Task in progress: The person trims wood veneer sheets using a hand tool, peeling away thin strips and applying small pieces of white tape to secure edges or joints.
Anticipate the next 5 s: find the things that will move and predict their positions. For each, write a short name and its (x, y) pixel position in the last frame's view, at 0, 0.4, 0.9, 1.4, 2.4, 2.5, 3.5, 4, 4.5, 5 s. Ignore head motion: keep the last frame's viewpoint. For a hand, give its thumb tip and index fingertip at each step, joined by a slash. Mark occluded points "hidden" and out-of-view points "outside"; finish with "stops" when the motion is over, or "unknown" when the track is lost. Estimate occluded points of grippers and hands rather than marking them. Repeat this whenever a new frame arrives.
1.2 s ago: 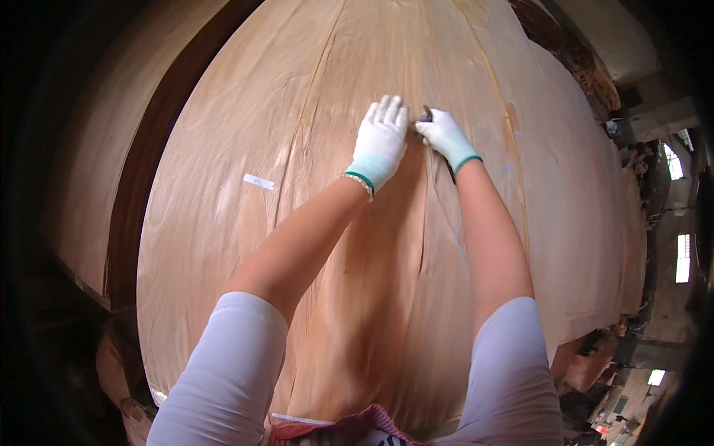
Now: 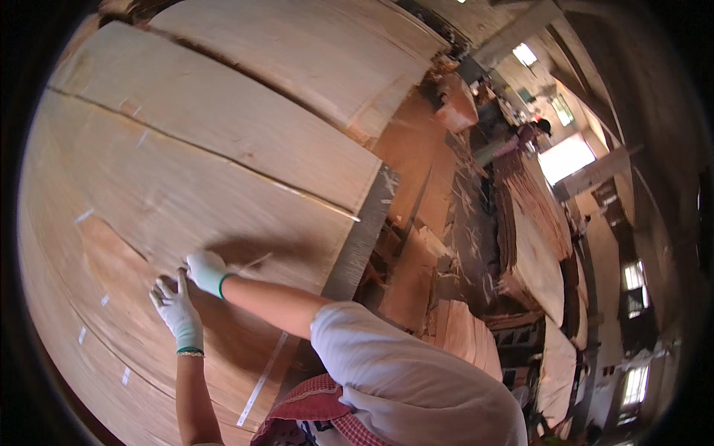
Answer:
small dark trimming knife: (185, 265) (293, 266) (326, 339) (230, 348) (266, 318) (264, 320) (275, 339) (293, 365) (313, 401) (298, 379)
large taped veneer sheet: (156, 223) (156, 223) (156, 223) (156, 223) (156, 223) (156, 223) (171, 328) (147, 270) (173, 277) (154, 289)
short white tape strip: (254, 263) (301, 254) (317, 363) (209, 381) (178, 389) stops
left hand: (183, 294)/(182, 270) (176, 291)/(176, 265) (313, 353)/(313, 348) (177, 381)/(172, 382) (270, 345)/(254, 330) (276, 348)/(259, 333) outside outside unknown
right hand: (195, 269)/(198, 267) (297, 262)/(299, 259) (317, 350)/(315, 341) (228, 361)/(232, 361) (267, 328)/(269, 326) (266, 329)/(267, 327) (278, 351)/(265, 335) (292, 373)/(302, 373) (313, 416)/(321, 407) (298, 392)/(296, 377)

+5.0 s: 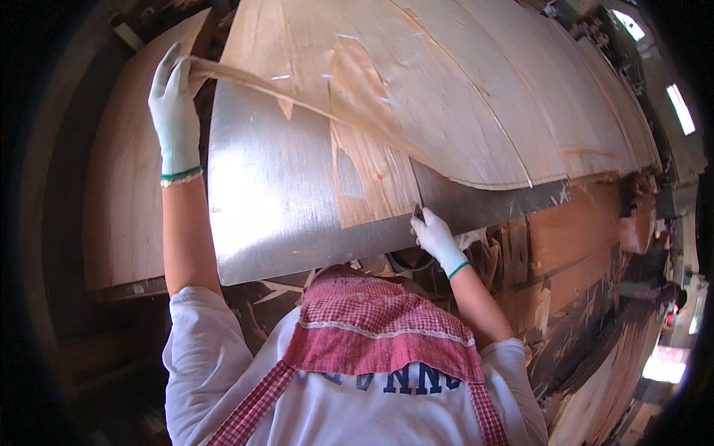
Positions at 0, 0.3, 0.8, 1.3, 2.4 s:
small dark trimming knife: (418, 213) (415, 196) (355, 230) (296, 264) hidden
large taped veneer sheet: (396, 72) (393, 53) (407, 45) (380, 70) (353, 93)
long veneer offcut with a hole: (374, 178) (371, 152) (325, 147) (274, 198) (348, 285)
left hand: (193, 66)/(192, 50) (173, 21)/(173, 4) outside (164, 124)/(167, 98) (174, 218)/(171, 203)
right hand: (410, 219)/(416, 215) (396, 206)/(419, 196) (341, 231)/(344, 229) (302, 272)/(308, 265) (368, 364)/(369, 363)

